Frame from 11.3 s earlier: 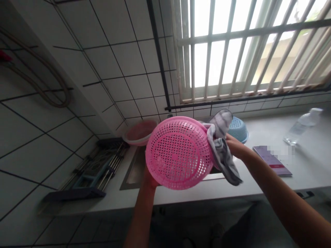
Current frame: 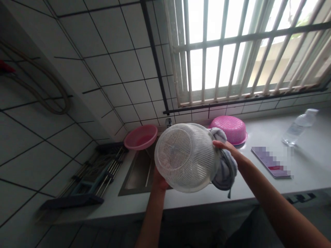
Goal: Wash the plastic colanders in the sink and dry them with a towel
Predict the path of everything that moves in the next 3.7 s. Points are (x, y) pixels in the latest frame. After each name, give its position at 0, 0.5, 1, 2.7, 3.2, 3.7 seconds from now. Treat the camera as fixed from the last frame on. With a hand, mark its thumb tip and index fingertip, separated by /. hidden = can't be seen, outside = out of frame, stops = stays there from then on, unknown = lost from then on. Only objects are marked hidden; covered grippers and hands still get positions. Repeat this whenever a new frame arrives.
gray and white striped towel: (223, 162) (207, 136) (173, 154) (180, 164) (197, 143) (163, 169)
left hand: (162, 156)/(171, 155) (166, 151)/(171, 164) (171, 153)/(171, 160) unknown
right hand: (211, 143)/(208, 142) (204, 123)/(200, 127) (179, 157)/(176, 154) (182, 172)/(183, 170) (194, 133)/(194, 134) (175, 169)/(170, 162)

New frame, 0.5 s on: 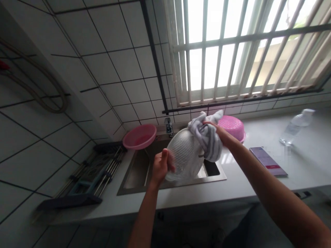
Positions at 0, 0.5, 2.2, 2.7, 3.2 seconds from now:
gray and white striped towel: (206, 136) (172, 153) (179, 163) (197, 143) (163, 167)
right hand: (204, 122)/(200, 126) (179, 156)/(175, 153) (182, 171)/(183, 169) (193, 132)/(193, 133) (175, 168)/(169, 161)

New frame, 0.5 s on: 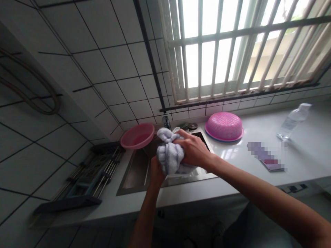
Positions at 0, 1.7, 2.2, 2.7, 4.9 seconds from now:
gray and white striped towel: (170, 152) (177, 162) (195, 141) (160, 167) (183, 200)
right hand: (177, 155)/(173, 152) (180, 170)/(181, 168) (191, 131)/(191, 132) (173, 167)/(167, 160) (188, 177)/(184, 172)

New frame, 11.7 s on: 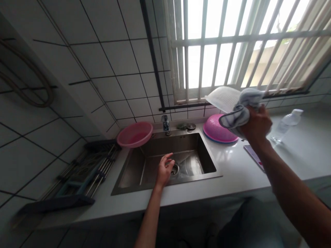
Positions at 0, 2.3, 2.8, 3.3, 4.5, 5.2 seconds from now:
translucent white colander: (226, 101) (225, 123) stops
light pink fine-mesh colander: (135, 134) (173, 146) (192, 153) (194, 151) (183, 157) (185, 152)
gray and white striped towel: (242, 110) (206, 134) (181, 147) (178, 150) hidden (201, 137)
left hand: (174, 161)/(173, 155) (164, 161)/(152, 149) (174, 158)/(172, 151) (174, 156)/(172, 149) (148, 151)/(160, 149) (166, 149)/(171, 161)
right hand: (242, 114)/(244, 113) (199, 134)/(195, 134) (177, 153)/(175, 152) (182, 146)/(176, 144) unknown

